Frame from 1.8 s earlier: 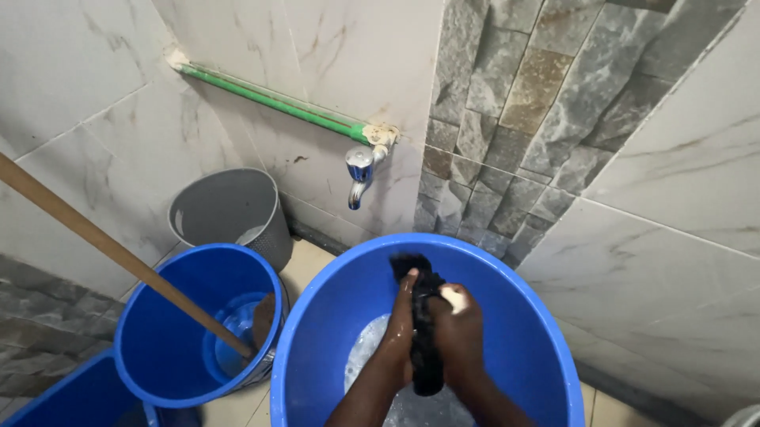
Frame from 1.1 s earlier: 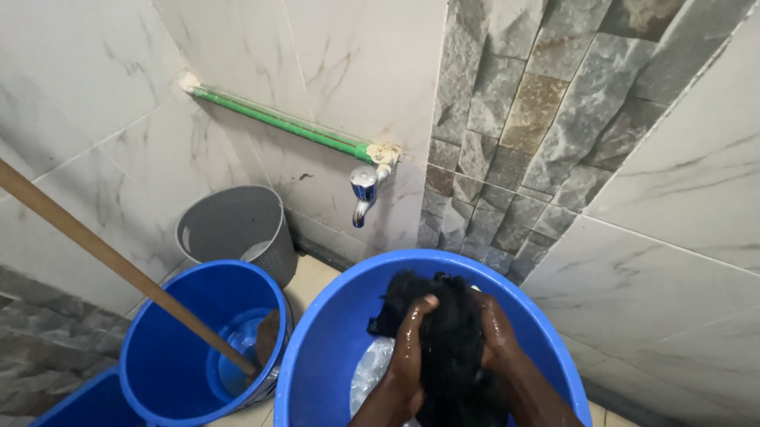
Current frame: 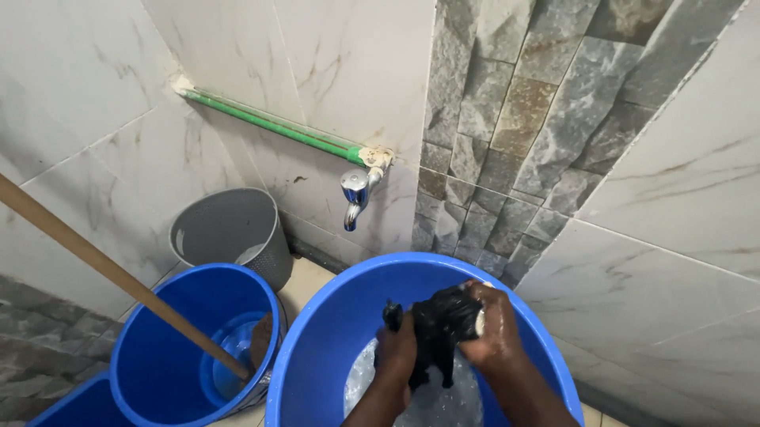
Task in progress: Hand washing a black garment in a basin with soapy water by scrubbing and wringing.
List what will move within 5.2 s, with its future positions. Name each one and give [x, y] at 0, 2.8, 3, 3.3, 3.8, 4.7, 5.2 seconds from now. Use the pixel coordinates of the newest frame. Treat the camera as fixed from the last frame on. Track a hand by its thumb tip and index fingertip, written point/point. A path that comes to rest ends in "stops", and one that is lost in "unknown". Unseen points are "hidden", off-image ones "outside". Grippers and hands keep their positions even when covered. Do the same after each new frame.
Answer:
black garment: [437, 330] [412, 356] [411, 355] [412, 355] [407, 347] [418, 341] [441, 332]
left hand: [411, 305]/[415, 316] [401, 294]/[409, 299] [406, 296]/[401, 313] [414, 308]/[418, 306] [402, 306]/[405, 303] [418, 291]/[419, 301] [405, 279]/[415, 279]

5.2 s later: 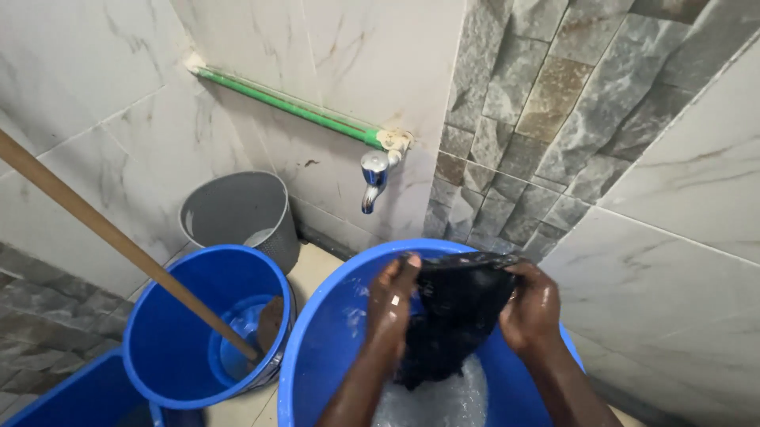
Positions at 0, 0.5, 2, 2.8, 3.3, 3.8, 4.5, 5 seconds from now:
black garment: [452, 311] [445, 386] [444, 377] [456, 337] [436, 321] [448, 346] [440, 345] [409, 312]
left hand: [418, 256]/[428, 257] [437, 310]/[445, 313] [440, 282]/[437, 312] [465, 295]/[455, 289] [402, 261]/[408, 259] [440, 288]/[453, 295] [426, 325]/[438, 349] [446, 338]/[461, 345]
right hand: [508, 272]/[508, 272] [430, 295]/[444, 322] [434, 271]/[447, 295] [455, 284]/[457, 277] [474, 291]/[471, 269] [442, 259]/[453, 284] [444, 291]/[446, 291] [439, 298]/[436, 308]

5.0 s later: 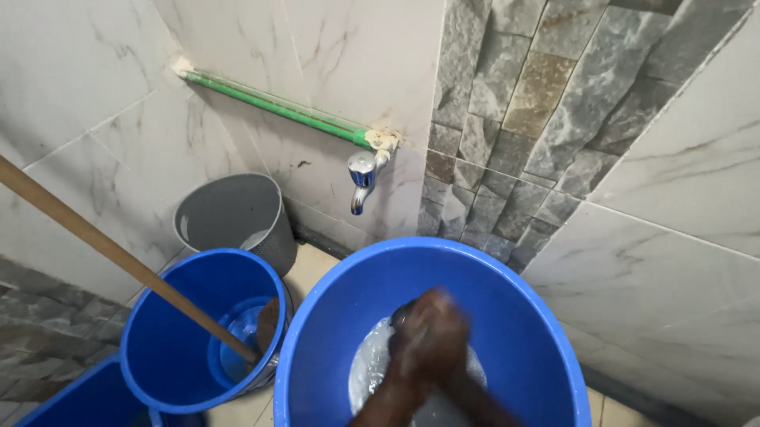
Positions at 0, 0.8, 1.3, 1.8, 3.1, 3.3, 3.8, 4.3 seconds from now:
black garment: [401, 318] [426, 372] [428, 355] [431, 338] [441, 350] [455, 348] [425, 344] [448, 325]
left hand: [438, 343]/[454, 349] [413, 302]/[432, 302] [413, 321]/[417, 327] [422, 312]/[424, 310] [422, 327]/[424, 326] [456, 314]/[454, 319] [437, 314]/[438, 307] [443, 317]/[440, 303]
right hand: [431, 303]/[429, 312] [414, 332]/[418, 320] [431, 298]/[433, 318] [438, 269]/[457, 299] [447, 294]/[451, 302] [449, 300]/[447, 301] [433, 299]/[434, 298] [455, 259]/[461, 274]

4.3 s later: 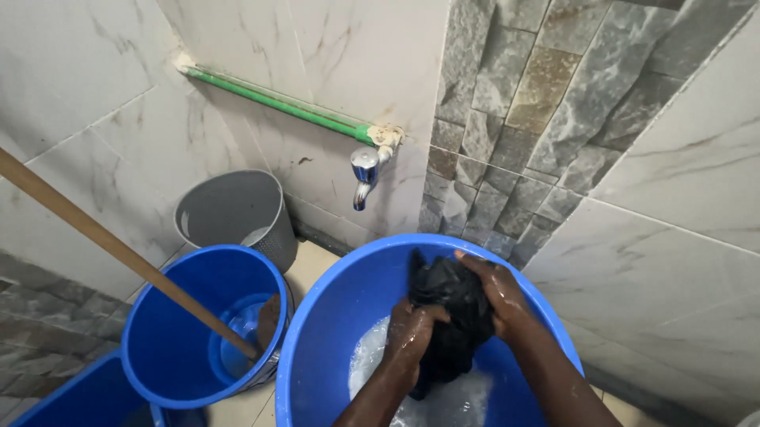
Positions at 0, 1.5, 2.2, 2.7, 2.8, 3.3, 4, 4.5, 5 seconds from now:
black garment: [451, 318] [439, 319] [434, 311] [449, 368] [392, 364] [415, 340] [423, 323] [420, 316] [431, 313]
left hand: [447, 309]/[444, 296] [442, 291]/[437, 277] [410, 266]/[423, 267] [445, 333]/[443, 316] [438, 306]/[440, 321] [383, 263]/[396, 278] [390, 263]/[395, 262] [364, 256]/[364, 257] [384, 252]/[387, 254]
right hand: [459, 253]/[465, 267] [471, 263]/[464, 257] [471, 249]/[475, 257] [453, 256]/[461, 294] [435, 276]/[439, 294] [434, 325]/[446, 317] [456, 289]/[450, 291] [485, 262]/[487, 271] [485, 244]/[491, 243]

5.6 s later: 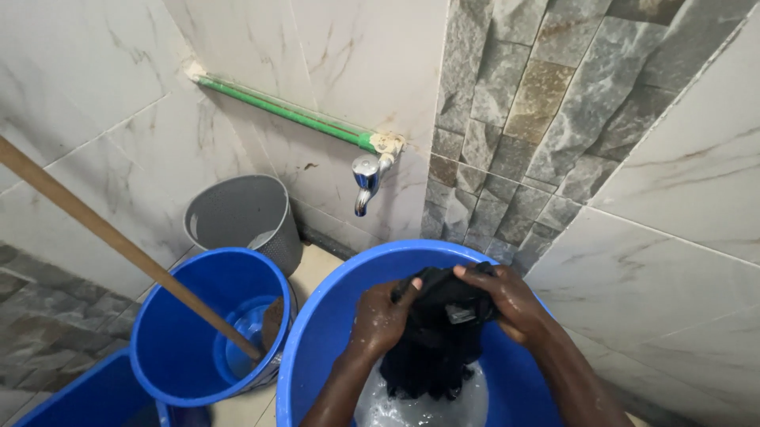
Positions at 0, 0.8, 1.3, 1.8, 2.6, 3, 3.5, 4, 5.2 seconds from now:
black garment: [436, 331] [453, 321] [452, 316] [443, 321] [445, 341] [412, 317] [435, 328] [429, 370] [420, 352]
left hand: [418, 282]/[402, 310] [390, 297]/[389, 318] [381, 272]/[398, 277] [395, 265]/[407, 271] [427, 346]/[414, 313] [407, 307]/[417, 324] [427, 307]/[435, 325] [414, 320]/[419, 327] [409, 287]/[413, 295]
right hand: [454, 273]/[451, 281] [512, 248]/[483, 256] [518, 243]/[494, 254] [478, 255]/[490, 259] [380, 366]/[392, 384] [407, 325]/[405, 312] [436, 308]/[424, 302] [417, 304]/[430, 304] [427, 280]/[438, 284]

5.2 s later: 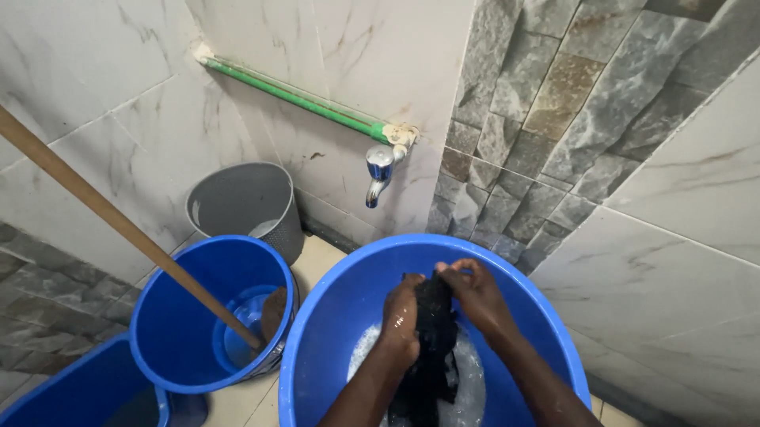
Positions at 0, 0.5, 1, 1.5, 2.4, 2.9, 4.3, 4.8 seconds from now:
black garment: [432, 342] [435, 339] [433, 334] [443, 334] [453, 325] [429, 330] [448, 354] [438, 313]
left hand: [423, 276]/[427, 284] [432, 279]/[428, 277] [418, 270]/[406, 274] [420, 259]/[418, 272] [449, 275]/[438, 279] [443, 295]/[440, 295] [437, 306]/[448, 318] [416, 300]/[425, 296]
right hand: [440, 270]/[451, 274] [474, 264]/[476, 260] [446, 301]/[439, 266] [478, 289]/[480, 264] [515, 250]/[524, 238] [413, 303]/[429, 317] [454, 295]/[462, 313] [407, 343]/[404, 341]

